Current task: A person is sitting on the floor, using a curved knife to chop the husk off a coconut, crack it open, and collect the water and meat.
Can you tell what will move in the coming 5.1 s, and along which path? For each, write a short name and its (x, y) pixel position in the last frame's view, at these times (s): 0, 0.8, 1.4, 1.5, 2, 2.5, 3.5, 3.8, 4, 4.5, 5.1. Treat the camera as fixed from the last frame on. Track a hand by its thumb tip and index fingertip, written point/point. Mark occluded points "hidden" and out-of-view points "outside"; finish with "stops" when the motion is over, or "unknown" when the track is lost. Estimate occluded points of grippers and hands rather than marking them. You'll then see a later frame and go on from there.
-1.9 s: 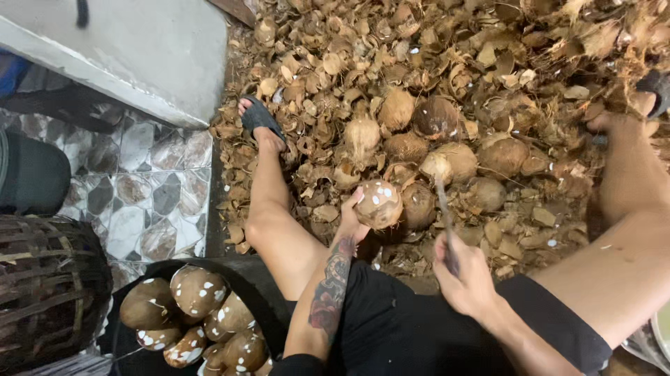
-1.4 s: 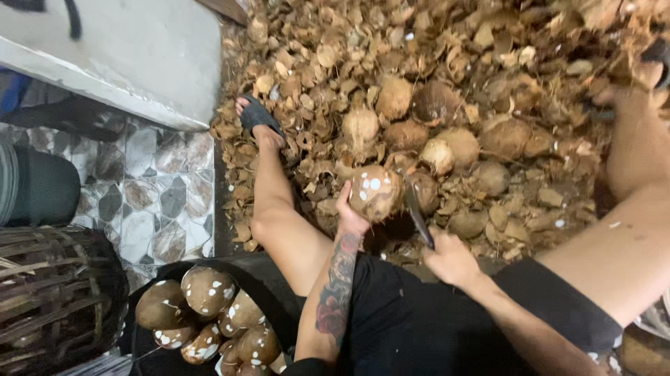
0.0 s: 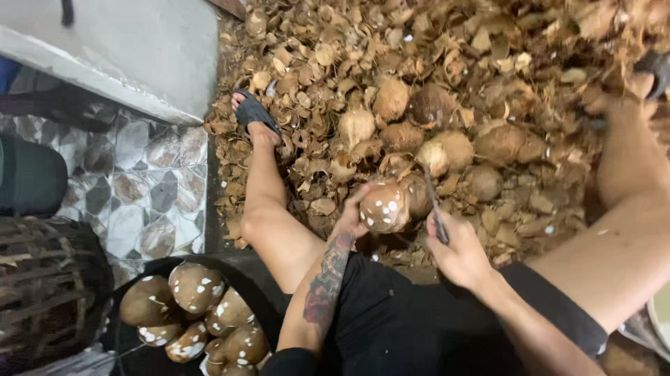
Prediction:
brown shelled coconut with white spots: (384, 207) (375, 195) (374, 193) (379, 194) (381, 198) (376, 196) (379, 193) (369, 184) (375, 189) stops
curved knife with black handle: (435, 207) (479, 226) (458, 215) (459, 216) (470, 223) (438, 208) (412, 223) (445, 213) (492, 305) (498, 205) (451, 219)
left hand: (364, 178)/(380, 180) (359, 182)/(369, 182) (362, 178)/(370, 184) (367, 176)/(374, 181) (370, 185)/(381, 186) (364, 180)/(369, 178) (362, 183)/(379, 180) (347, 181)/(367, 172) (360, 177)/(374, 179) (352, 175)/(369, 181) (355, 176)/(378, 179)
right hand: (435, 241)/(435, 244) (436, 268)/(440, 269) (430, 259)/(432, 259) (421, 260)/(426, 255) (433, 258)/(438, 264) (436, 250)/(436, 252) (422, 261)/(423, 263) (423, 281)/(436, 271) (435, 268)/(437, 266) (445, 254)/(445, 260) (432, 267)/(438, 266)

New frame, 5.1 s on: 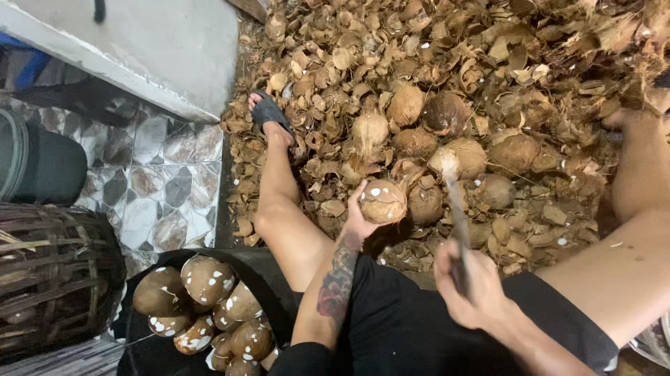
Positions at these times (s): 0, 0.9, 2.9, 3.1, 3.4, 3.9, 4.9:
curved knife with black handle: (460, 230) (426, 225) (563, 314) (423, 226) (438, 230) (439, 212) (434, 216)
left hand: (366, 185)/(387, 190) (371, 188)/(380, 182) (368, 184)/(383, 184) (378, 184)/(384, 181) (359, 183)/(378, 178) (367, 184)/(390, 181) (359, 176)/(382, 172)
right hand: (440, 276)/(446, 276) (426, 268)/(428, 264) (463, 316)/(473, 319) (428, 270)/(427, 269) (432, 271)/(434, 273) (442, 263)/(446, 263) (436, 258)/(441, 258)

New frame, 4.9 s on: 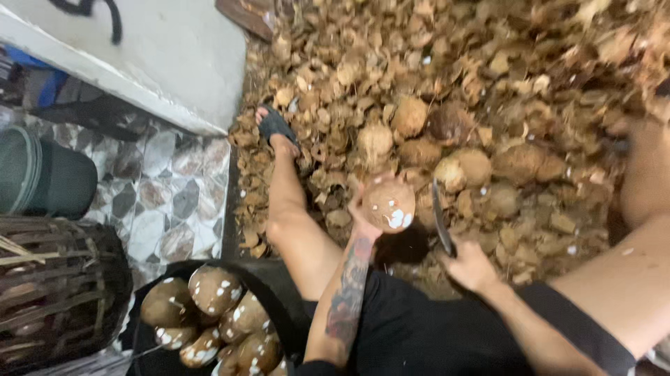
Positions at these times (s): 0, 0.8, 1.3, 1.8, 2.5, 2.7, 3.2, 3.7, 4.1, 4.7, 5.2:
curved knife with black handle: (441, 222) (444, 240) (453, 230) (421, 247) (419, 234) (439, 228) (441, 224) (454, 219) (425, 229) (441, 232) (443, 239)
left hand: (366, 182)/(389, 179) (387, 194)/(397, 198) (378, 191)/(390, 196) (384, 187)/(388, 201) (380, 191)/(394, 195) (374, 193)/(389, 194) (370, 192)/(392, 196) (370, 189)/(391, 193) (381, 190)/(396, 197) (374, 191)/(389, 198) (367, 191)/(391, 194)
right hand: (443, 265)/(448, 265) (439, 270)/(447, 263) (443, 260)/(451, 254) (441, 276)/(438, 254) (439, 273)/(437, 259) (444, 265)/(446, 261) (442, 265)/(447, 259) (449, 264)/(454, 258) (441, 271)/(444, 262) (438, 268)/(446, 272) (444, 279)/(445, 272)

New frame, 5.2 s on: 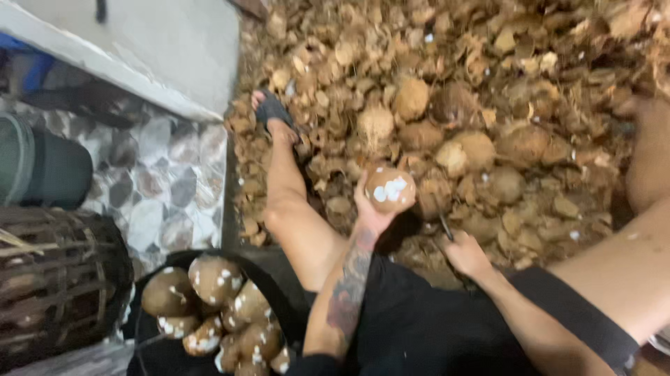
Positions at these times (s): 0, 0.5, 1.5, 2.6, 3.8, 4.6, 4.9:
brown shelled coconut with white spots: (389, 190) (399, 194) (390, 182) (381, 187) (173, 347) (230, 257) (201, 340)
curved knife with black handle: (444, 221) (425, 239) (439, 232) (421, 165) hidden hidden (431, 182)
left hand: (367, 174)/(391, 176) (383, 174)/(400, 178) (362, 170)/(388, 171) (356, 174)/(374, 176) (174, 336)/(169, 324) (237, 251)/(221, 255) (150, 315)/(143, 317)
right hand: (445, 261)/(446, 254) (432, 269)/(444, 259) (437, 258)/(439, 246) (434, 188)/(429, 172) (214, 328)/(185, 303) (285, 262)/(279, 261) (232, 277)/(223, 279)

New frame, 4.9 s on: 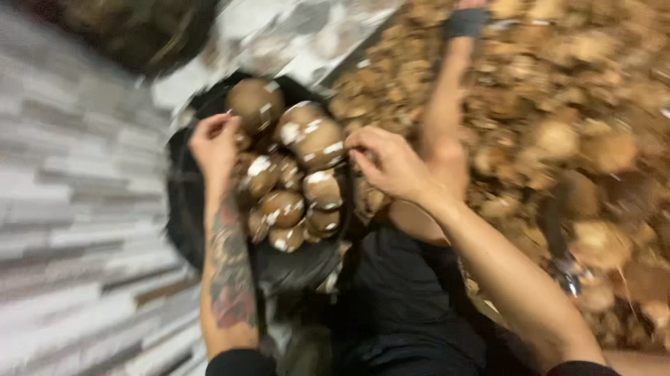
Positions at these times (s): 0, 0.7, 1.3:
pale fibrous unshelled coconut: (555, 141) (555, 141) (538, 147)
left hand: (239, 116)/(232, 112) (549, 136)/(541, 130) (562, 143)/(532, 128)
right hand: (357, 158)/(349, 152) outside (648, 308)/(639, 299)

